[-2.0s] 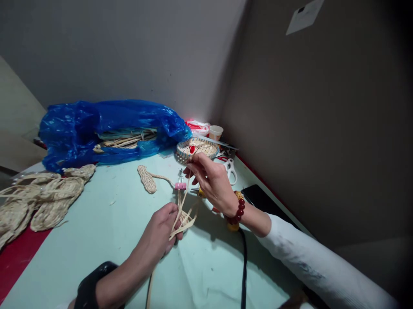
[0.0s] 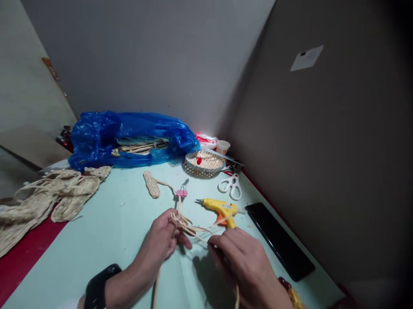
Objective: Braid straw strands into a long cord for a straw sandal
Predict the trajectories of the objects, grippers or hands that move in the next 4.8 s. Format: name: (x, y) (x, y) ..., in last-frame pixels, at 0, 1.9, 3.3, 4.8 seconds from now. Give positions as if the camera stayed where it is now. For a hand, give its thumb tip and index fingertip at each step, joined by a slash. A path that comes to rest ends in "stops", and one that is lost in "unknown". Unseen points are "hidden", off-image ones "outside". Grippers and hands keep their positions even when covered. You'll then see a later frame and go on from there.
thin straw strand: (203, 233) (169, 275) (183, 242) (218, 141)
right hand: (217, 245)/(211, 250) outside/(181, 307) (193, 235)/(187, 234) (230, 138)/(229, 138)

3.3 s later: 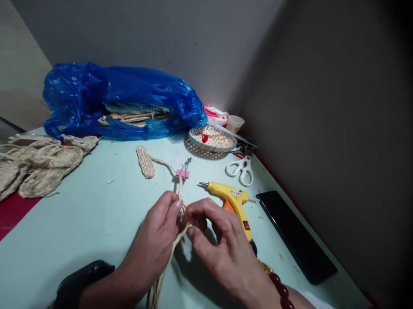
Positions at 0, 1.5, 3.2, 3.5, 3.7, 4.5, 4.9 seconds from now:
thin straw strand: (181, 236) (234, 111) hidden hidden hidden hidden hidden
wide straw strip: hidden hidden outside (132, 130) (189, 207) (194, 221) (187, 221)
right hand: (195, 229)/(186, 229) (253, 106)/(249, 107) (51, 16)/(53, 31) (120, 97)/(121, 110) (182, 188)/(177, 192) (198, 224)/(199, 211) (195, 225)/(192, 215)

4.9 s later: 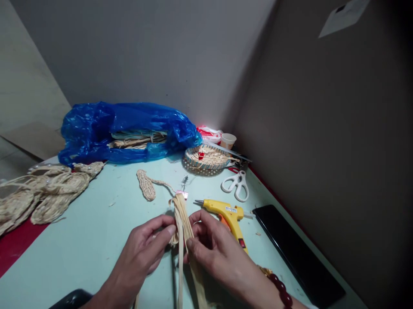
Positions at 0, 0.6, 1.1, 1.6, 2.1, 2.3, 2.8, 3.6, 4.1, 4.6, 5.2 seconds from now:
wide straw strip: (181, 240) (177, 254) (178, 240) (183, 256) (250, 148) (250, 143) (188, 225) (183, 239) (180, 231) (182, 244) (164, 242)
long straw strand: (196, 270) (224, 210) (228, 141) (179, 204) (262, 175) (260, 180) (255, 174) stops
left hand: (182, 227)/(183, 227) (180, 228)/(176, 235) (181, 228)/(179, 235) (180, 230)/(183, 231) (182, 231)/(181, 228) (181, 228)/(182, 227) (182, 225)/(181, 228) (186, 233)/(179, 238) (182, 231)/(179, 237) (180, 234)/(177, 240) (177, 236)/(172, 240)
right hand: (188, 244)/(185, 234) (217, 196)/(219, 191) (233, 147)/(228, 146) (178, 223)/(195, 226) (250, 153)/(256, 158) (253, 155)/(250, 164) (177, 229)/(176, 219) (186, 234)/(188, 238) (184, 233)/(184, 239) (181, 236)/(185, 238) (164, 252)/(173, 246)

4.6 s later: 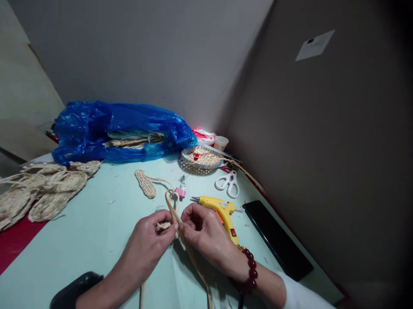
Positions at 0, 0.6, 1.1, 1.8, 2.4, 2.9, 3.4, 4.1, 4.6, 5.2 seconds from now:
wide straw strip: (182, 233) (168, 231) (190, 261) (206, 219) (183, 213) (183, 224) (185, 239) (199, 225) (180, 225) (197, 221)
left hand: (180, 225)/(177, 231) (177, 227)/(173, 231) (180, 223)/(175, 230) (180, 219)/(179, 225) (181, 215)/(180, 214) (182, 213)/(179, 215) (181, 215)/(181, 216) (183, 215)/(181, 217) (184, 216)/(180, 218) (187, 224)/(181, 219)
right hand: (181, 226)/(185, 228) (170, 236)/(177, 232) unknown

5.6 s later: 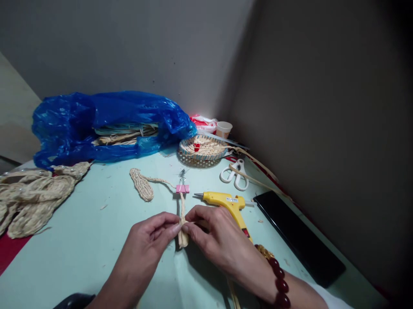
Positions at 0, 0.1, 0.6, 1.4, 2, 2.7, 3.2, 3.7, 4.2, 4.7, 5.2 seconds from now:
wide straw strip: (232, 290) (234, 291) (233, 279) (236, 284) (210, 255) (187, 230) (187, 227) (187, 226) (187, 246) (187, 273) (176, 276)
left hand: (186, 224)/(183, 226) (183, 224)/(184, 226) (180, 217)/(183, 230) (183, 226)/(190, 227) (186, 223)/(181, 242) (186, 226)/(181, 240) (182, 223)/(184, 233) (186, 223)/(179, 241) (186, 224)/(182, 242) (187, 225)/(183, 231) (183, 225)/(182, 232)
right hand: (186, 224)/(185, 232) (189, 225)/(187, 232) (188, 224)/(194, 235) (191, 222)/(194, 235) (195, 227)/(199, 239) (196, 241)/(199, 256) (192, 221)/(192, 231) (193, 228)/(196, 239) (189, 243)/(185, 255) (192, 228)/(190, 224) (190, 229)/(186, 245)

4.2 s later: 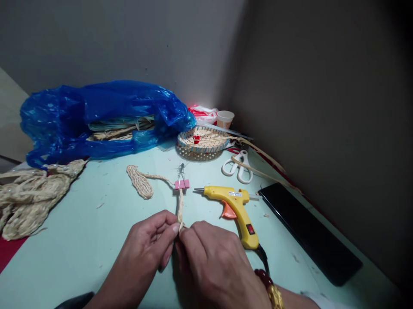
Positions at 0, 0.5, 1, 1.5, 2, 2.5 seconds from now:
wide straw strip: (185, 246) (185, 277) (174, 279) (173, 281) (170, 277) hidden
left hand: (184, 222)/(181, 241) (185, 224)/(182, 230) (181, 223)/(180, 231) (178, 232)/(185, 233) (178, 231)/(176, 254) (178, 249)/(184, 250)
right hand: (188, 243)/(183, 255) (190, 227)/(188, 222) (189, 228)/(184, 244) (188, 224)/(193, 235) (188, 229)/(188, 243) (183, 227)/(180, 239)

